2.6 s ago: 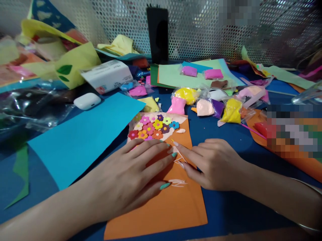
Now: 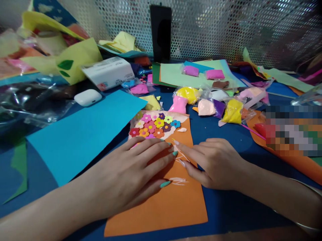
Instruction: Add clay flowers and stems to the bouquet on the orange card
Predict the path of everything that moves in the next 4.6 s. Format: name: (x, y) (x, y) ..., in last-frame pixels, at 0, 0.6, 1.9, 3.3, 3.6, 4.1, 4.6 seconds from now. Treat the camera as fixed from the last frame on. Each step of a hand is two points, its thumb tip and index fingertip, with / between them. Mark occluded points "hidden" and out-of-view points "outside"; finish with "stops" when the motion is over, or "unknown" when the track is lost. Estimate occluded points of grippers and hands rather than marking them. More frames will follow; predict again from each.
thin yellow clay strip: (177, 148) (177, 148) (184, 146) stops
left hand: (165, 177)/(173, 161) (165, 176)/(173, 162) (169, 180)/(178, 159) (172, 196)/(182, 164) (175, 200)/(181, 166) (175, 195)/(178, 169) (171, 190)/(180, 164)
right hand: (183, 158)/(175, 144) (184, 155)/(178, 144) (194, 158)/(184, 154) (195, 159)/(190, 162) (195, 159)/(189, 162) (194, 158)/(187, 160) (194, 158)/(186, 158)

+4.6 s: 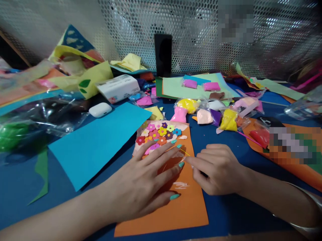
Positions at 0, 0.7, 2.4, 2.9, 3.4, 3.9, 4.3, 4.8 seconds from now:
thin yellow clay strip: (185, 153) hidden hidden (195, 123) (189, 126) (188, 127) (188, 128) (180, 114)
left hand: (174, 194)/(182, 169) (177, 180)/(187, 148) (224, 153)/(208, 155) (186, 141)/(191, 142) (176, 142)/(182, 140) (174, 141)/(181, 139) (175, 143)/(182, 143) (168, 118)/(169, 116)
right hand: (195, 163)/(188, 164) (198, 139)/(190, 138) (169, 104)/(167, 134) (200, 103)/(192, 115) (195, 107)/(189, 118) (194, 107)/(189, 119) (192, 109)/(187, 121) (191, 104)/(187, 116)

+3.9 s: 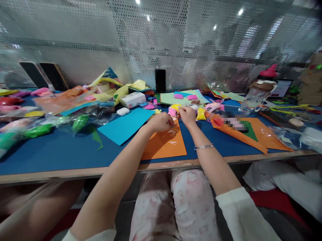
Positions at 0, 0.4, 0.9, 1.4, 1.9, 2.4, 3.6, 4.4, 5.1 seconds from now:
thin yellow clay strip: (177, 118) (176, 119) (171, 110) (169, 111) (169, 112) hidden hidden hidden hidden
left hand: (168, 126)/(173, 127) (169, 127)/(173, 129) (165, 112)/(165, 112) (168, 112)/(168, 112) (166, 116)/(169, 114) (166, 118)/(168, 114) (170, 112)/(170, 112) stops
right hand: (179, 107)/(177, 114) (178, 108)/(176, 115) (176, 104)/(175, 110) (169, 111)/(167, 112) (168, 112)/(169, 113) (169, 115)/(164, 114) (172, 115)/(168, 116) (173, 117)/(173, 119) (173, 116)/(172, 118)

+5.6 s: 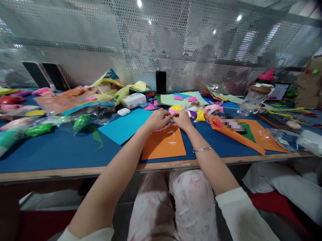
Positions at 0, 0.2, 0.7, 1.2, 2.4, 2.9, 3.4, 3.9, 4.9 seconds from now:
left hand: (170, 116)/(170, 116) (169, 116)/(170, 117) (169, 117)/(170, 118) (169, 117)/(170, 119) (169, 120)/(168, 123) stops

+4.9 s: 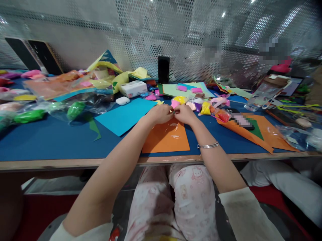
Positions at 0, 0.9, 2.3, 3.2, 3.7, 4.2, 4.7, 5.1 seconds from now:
left hand: (171, 113)/(171, 114) (170, 113)/(170, 114) (171, 113)/(169, 114) (170, 114)/(170, 114) (170, 113)/(169, 115) (172, 108)/(172, 108) (170, 109)/(173, 107) (170, 108)/(170, 109)
right hand: (176, 114)/(173, 116) (176, 114)/(174, 117) (177, 115)/(172, 116) (177, 116)/(173, 117) (178, 115)/(173, 117) (177, 110)/(173, 110) stops

